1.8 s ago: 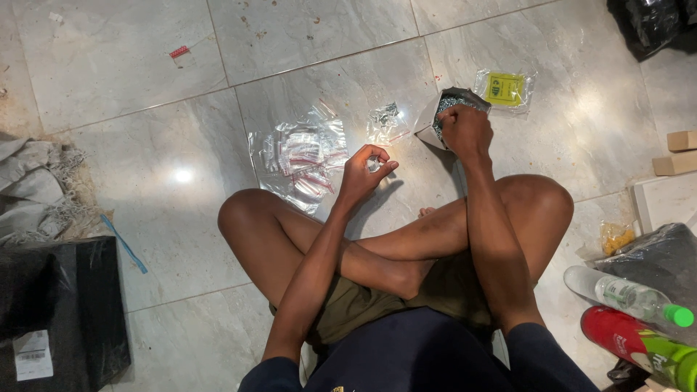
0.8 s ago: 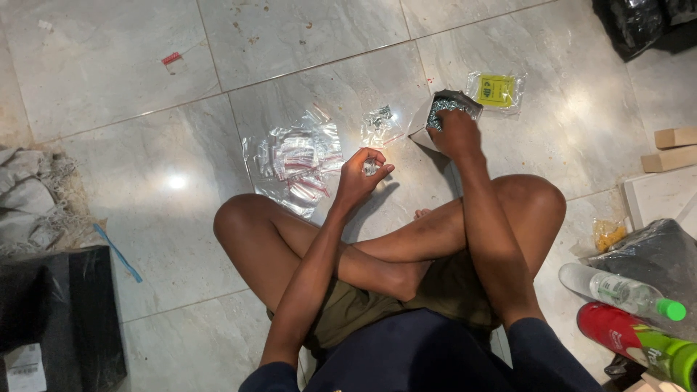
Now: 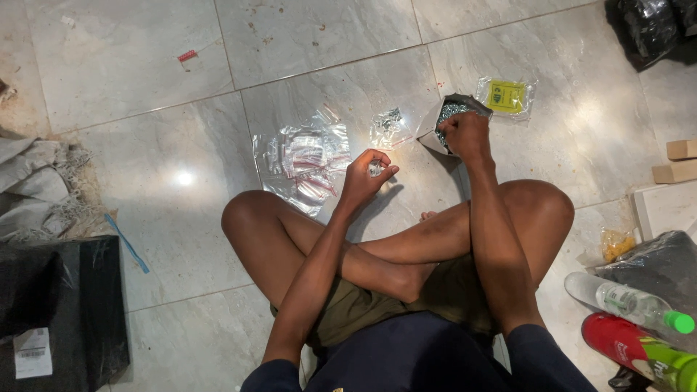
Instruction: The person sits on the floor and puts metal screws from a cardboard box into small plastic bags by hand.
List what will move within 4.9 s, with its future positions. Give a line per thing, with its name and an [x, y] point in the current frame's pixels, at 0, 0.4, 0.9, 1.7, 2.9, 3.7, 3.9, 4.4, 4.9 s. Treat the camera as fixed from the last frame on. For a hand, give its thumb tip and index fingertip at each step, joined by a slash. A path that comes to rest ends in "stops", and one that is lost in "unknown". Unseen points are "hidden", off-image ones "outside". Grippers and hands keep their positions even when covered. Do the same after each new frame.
small clear zip bag: [376, 169] [376, 168] [377, 169] [374, 165] [376, 162] [381, 168] [380, 169] [386, 132] [388, 127]
left hand: [398, 168]/[388, 162] [398, 168]/[389, 162] [399, 169]/[390, 163] [393, 162]/[393, 158] [379, 151]/[376, 151] [378, 159]/[373, 163] [377, 159]/[372, 162] [332, 130]/[330, 109] [315, 129]/[319, 123]
right hand: [444, 125]/[442, 128] [449, 117]/[449, 119] [399, 151]/[394, 149] [449, 120]/[447, 113] [385, 160]/[385, 155] [385, 167]/[390, 166] [385, 168]/[389, 168] [403, 144]/[401, 139] [399, 179]/[398, 174]

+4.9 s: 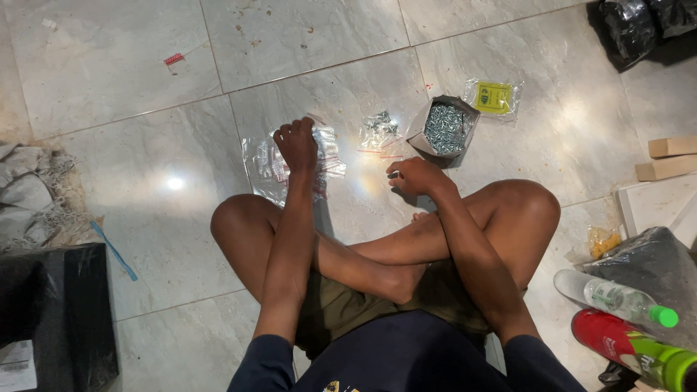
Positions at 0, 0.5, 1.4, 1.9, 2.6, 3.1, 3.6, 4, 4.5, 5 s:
small clear zip bag: [311, 126] [365, 168] [370, 166] [372, 168] [362, 168] [365, 166] [372, 167] stops
left hand: [307, 131]/[310, 125] [363, 152]/[362, 142] [363, 152]/[375, 149] [369, 161]/[373, 148] [353, 154]/[355, 138] [359, 157]/[368, 140] [385, 180]/[370, 138] [372, 176]/[371, 158] [364, 171]/[372, 155] [376, 174]/[380, 164]
right hand: [390, 180]/[389, 175] [373, 168]/[368, 151] [368, 154]/[374, 162] [371, 158]/[375, 156] [369, 174]/[373, 171] [378, 171]/[376, 170] [379, 179]/[364, 173] [383, 180]/[365, 175] [379, 178]/[366, 163] [428, 130]/[441, 117]

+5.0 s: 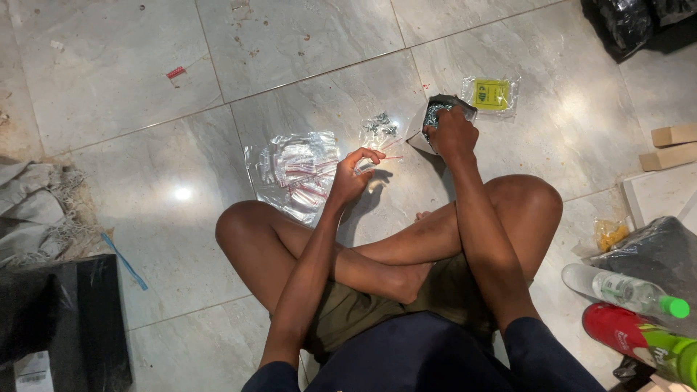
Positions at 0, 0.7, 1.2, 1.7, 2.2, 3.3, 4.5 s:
left hand: [375, 174]/[379, 164] [377, 167]/[380, 156] [388, 169]/[379, 169] [391, 170]/[382, 168] stops
right hand: [426, 128]/[438, 115] [432, 131]/[432, 133] [442, 129]/[442, 133] [436, 107]/[446, 101] [443, 116]/[441, 116] [430, 112]/[429, 110] [433, 123]/[428, 117]

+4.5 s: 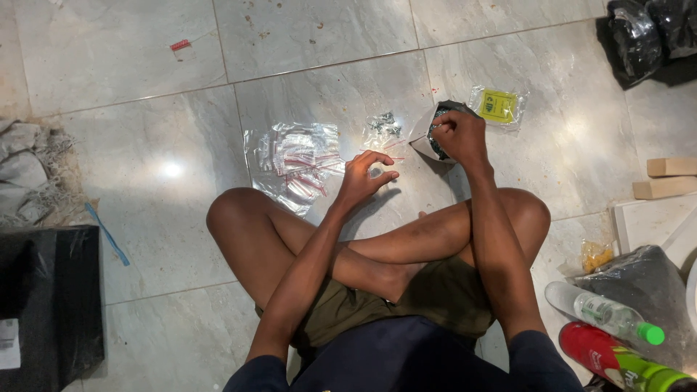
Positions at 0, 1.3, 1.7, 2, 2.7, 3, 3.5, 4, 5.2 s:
left hand: [397, 174]/[392, 163] [396, 176]/[391, 165] [394, 175]/[387, 165] [394, 174]/[388, 164] [392, 178]/[385, 167] [384, 177]/[385, 169] [388, 181]/[378, 165] [389, 174]/[381, 165] [386, 170]/[379, 165]
right hand: [439, 130]/[435, 124] [431, 136]/[432, 140] [435, 127]/[434, 124] [434, 132]/[437, 128] [384, 172]/[379, 164] [382, 177]/[375, 169] [436, 140]/[435, 133] [435, 137]/[437, 145] [438, 130]/[436, 128]

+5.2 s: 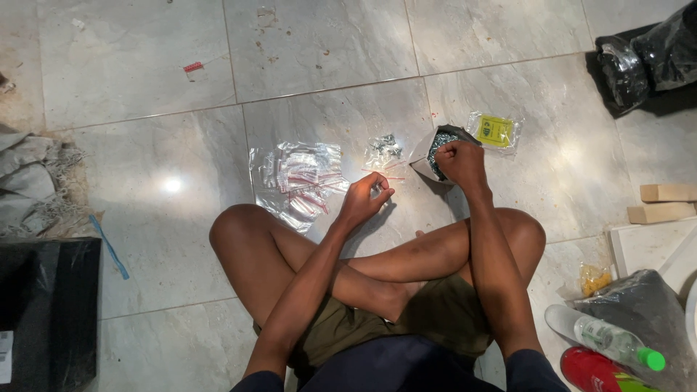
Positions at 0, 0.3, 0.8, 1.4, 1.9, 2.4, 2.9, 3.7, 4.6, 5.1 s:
right hand: [443, 155]/[441, 153] [397, 186]/[390, 180] [396, 176]/[393, 171] [432, 165]/[432, 167] [436, 158]/[434, 162] [391, 185]/[389, 179] [427, 156]/[426, 153] [434, 164]/[433, 168] [383, 189]/[377, 187] [393, 190]/[392, 188]

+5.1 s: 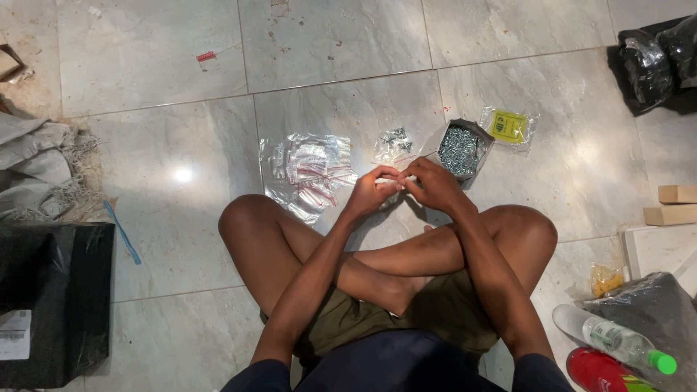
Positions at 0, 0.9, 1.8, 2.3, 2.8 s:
left hand: [404, 187]/[400, 171] [387, 183]/[385, 170] [382, 189]/[381, 190] [388, 170]/[392, 167] [389, 182]/[390, 180]
right hand: [404, 183]/[403, 181] [399, 196]/[401, 195] [385, 203]/[387, 160] [396, 181]/[395, 167] [388, 190]/[387, 169]

